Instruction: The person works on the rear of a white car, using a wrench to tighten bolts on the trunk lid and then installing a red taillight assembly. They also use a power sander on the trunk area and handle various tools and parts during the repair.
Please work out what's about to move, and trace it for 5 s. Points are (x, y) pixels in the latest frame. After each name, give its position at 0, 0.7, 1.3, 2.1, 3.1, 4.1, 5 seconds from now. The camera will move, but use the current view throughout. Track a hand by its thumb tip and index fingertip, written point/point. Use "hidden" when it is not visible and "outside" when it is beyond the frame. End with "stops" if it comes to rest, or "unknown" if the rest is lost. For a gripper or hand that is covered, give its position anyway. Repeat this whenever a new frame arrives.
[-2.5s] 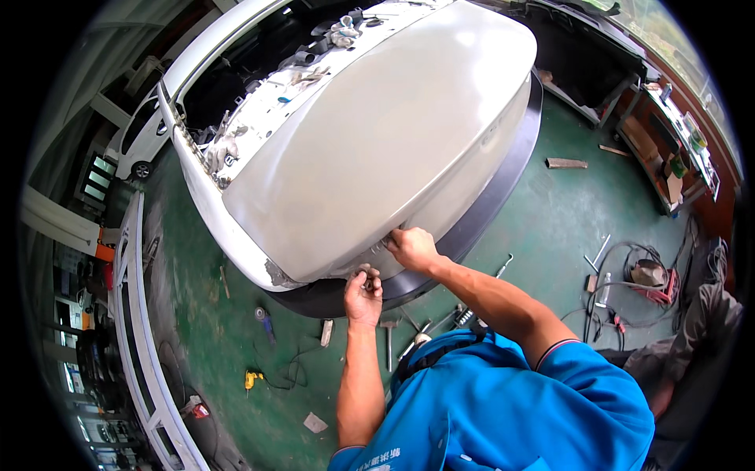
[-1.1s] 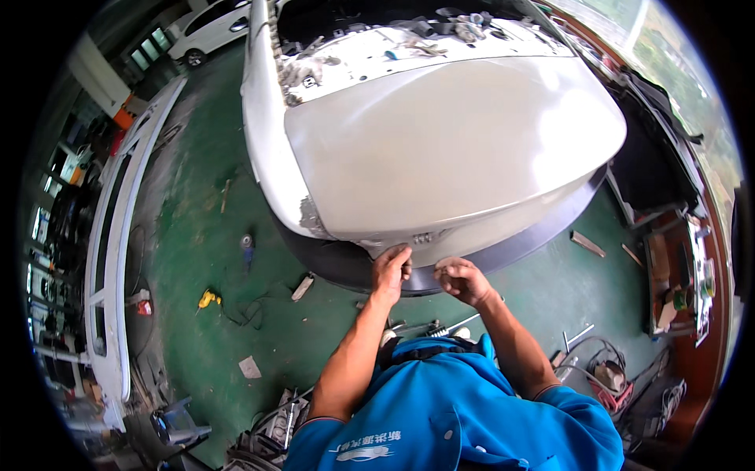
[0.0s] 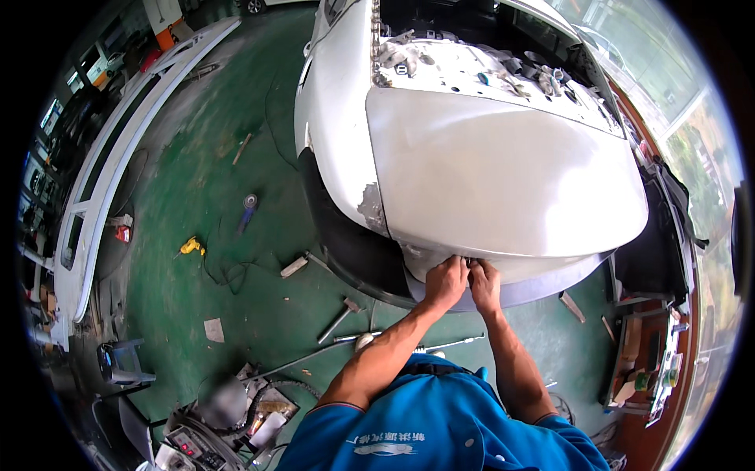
bunch of small metal washers: (467, 261) (466, 262) (465, 262) (426, 308) (412, 327) (400, 328) (390, 324)
left hand: (466, 262)/(459, 266) (462, 261)/(454, 265) (456, 259)/(449, 265) (429, 294)/(434, 301) (418, 312)/(422, 320) (403, 312)/(409, 319) (388, 308)/(396, 311)
right hand: (475, 260)/(471, 268) (471, 262)/(470, 266) (465, 268)/(463, 271) (469, 267)/(467, 264) (472, 261)/(465, 267) (453, 282)/(446, 285) (400, 322)/(403, 312)

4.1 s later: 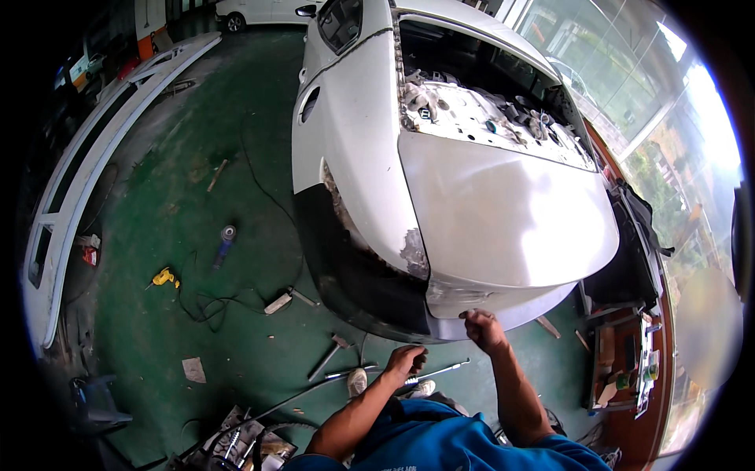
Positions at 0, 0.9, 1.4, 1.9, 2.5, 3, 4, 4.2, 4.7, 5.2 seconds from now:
bunch of small metal washers: (418, 361) (415, 359) (348, 404) hidden hidden hidden hidden hidden hidden hidden
left hand: (420, 346)/(425, 352) (408, 344)/(416, 346) (339, 397)/(343, 395) outside outside (198, 453)/(191, 447) (228, 389)/(234, 387) (190, 316)/(191, 314) (223, 205)/(224, 205) (290, 100)/(294, 87)
right hand: (470, 315)/(463, 318) (429, 356)/(431, 347) (429, 384)/(427, 381) (421, 389)/(421, 391) (376, 412)/(377, 410) (455, 257)/(455, 242) (472, 249)/(476, 235) (497, 267)/(504, 259) (524, 336)/(535, 341) (427, 390)/(417, 395)

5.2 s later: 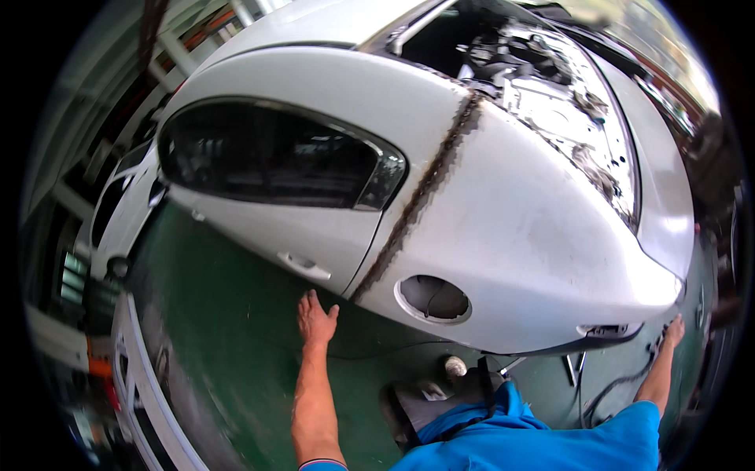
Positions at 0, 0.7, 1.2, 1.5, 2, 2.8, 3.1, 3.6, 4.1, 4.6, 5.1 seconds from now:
red taillight assembly: hidden hidden hidden hidden hidden hidden hidden hidden hidden (267, 232) (313, 303)
white rear car door: (309, 206) (290, 212) (206, 282) (185, 297) (205, 312) (683, 301) stops
left hand: (340, 308)/(317, 292) (340, 281)/(325, 263) (279, 353)/(272, 336) (264, 391)/(251, 379) (226, 433)/(221, 434) (301, 379)/(305, 381) (300, 256)/(298, 255) (312, 212)/(298, 206) (308, 207)/(295, 202) (275, 240)/(272, 244) (308, 347)/(295, 302)
right hand: (685, 312)/(679, 318) (491, 403)/(490, 406) (298, 379)/(271, 330) (265, 429)/(219, 396) (328, 315)/(323, 303) (313, 248)/(316, 232) (317, 212)/(312, 191) (338, 208)/(331, 202) (339, 212)/(335, 205) (312, 219)/(315, 201) (290, 342)/(322, 323)

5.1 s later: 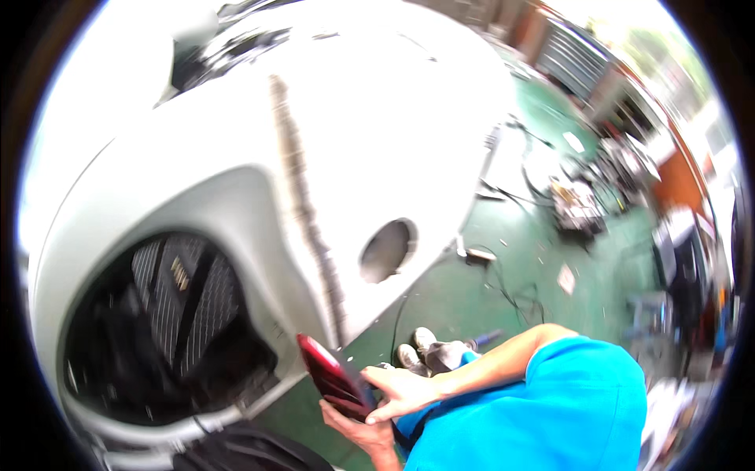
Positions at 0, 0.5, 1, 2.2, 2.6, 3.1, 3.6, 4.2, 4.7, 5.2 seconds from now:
red taillight assembly: (335, 377) (560, 287) (603, 220) (503, 72) (483, 67) (476, 77) (478, 78) (471, 73) stops
left hand: (386, 402)/(323, 399) (514, 327)/(497, 282) (578, 226)/(570, 213) (506, 87)/(495, 77) (494, 80)/(482, 77) (489, 88)/(476, 91) (489, 89)/(477, 93) (490, 92)/(481, 97) (482, 83)/(473, 90) (487, 90)/(482, 95)
right hand: (374, 419)/(361, 377) (560, 311)/(553, 288) (605, 234)/(599, 206) (510, 60)/(497, 66) (486, 51)/(470, 59) (477, 61)/(465, 70) (479, 63)/(469, 73) (468, 52)/(457, 62) (462, 49)/(457, 60) (461, 53)/(451, 67)

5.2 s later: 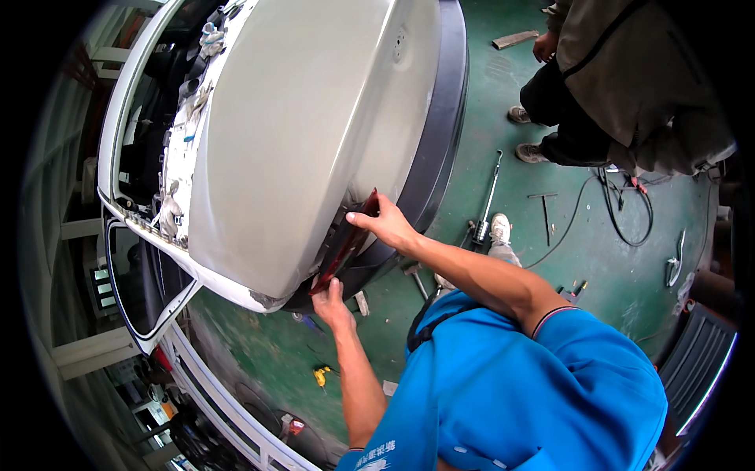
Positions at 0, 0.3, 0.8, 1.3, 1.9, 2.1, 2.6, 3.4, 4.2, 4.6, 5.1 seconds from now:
red taillight assembly: (344, 243) (341, 238) (337, 238) (339, 238) (338, 243) (337, 246) (338, 235) (337, 234) (334, 235) (339, 235) (333, 232)
left hand: (335, 280)/(323, 274) (329, 279)/(317, 274) (322, 283)/(312, 279) (326, 278)/(309, 275) (332, 267)/(329, 269) (329, 267)/(325, 271) (324, 269)/(317, 268) (319, 272)/(316, 270) (324, 269)/(326, 272) (322, 270)/(322, 271) (314, 268)/(316, 266)
right hand: (351, 216)/(369, 205) (351, 218)/(367, 193) (348, 221)/(363, 192) (349, 208)/(365, 192) (351, 189)/(356, 187) (347, 192)/(354, 185) (350, 209)/(364, 184) (347, 226)/(368, 198) (343, 237)/(368, 208) (341, 241)/(368, 207) (335, 248)/(365, 196)

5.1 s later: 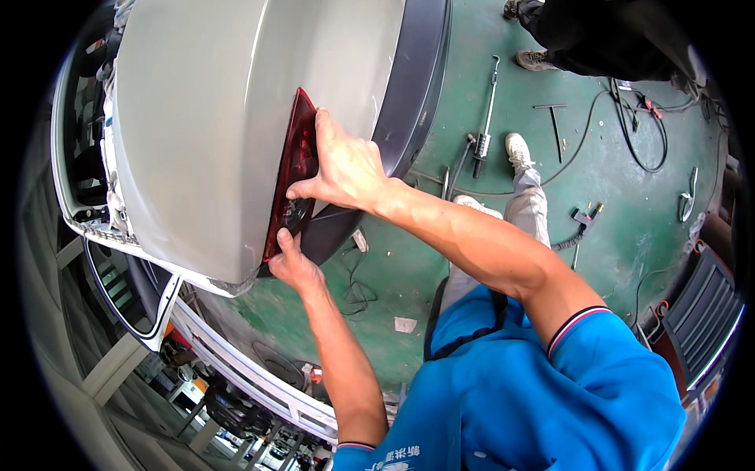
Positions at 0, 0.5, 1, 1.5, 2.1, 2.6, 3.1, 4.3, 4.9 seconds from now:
left hand: (279, 227)/(284, 221) (286, 222)/(284, 213) (292, 218)/(276, 216) (276, 240)/(261, 236) (263, 235)/(246, 231) (272, 224)/(248, 239) (291, 201)/(252, 250) (291, 214)/(273, 216) (283, 228)/(273, 217)
right hand: (297, 197)/(328, 115) (301, 187)/(322, 118) (301, 186)/(321, 101) (339, 156)/(311, 99) (326, 147)/(312, 116) (317, 150)/(303, 115) (315, 150)/(303, 115) (307, 175)/(307, 106) (309, 174)/(308, 109)

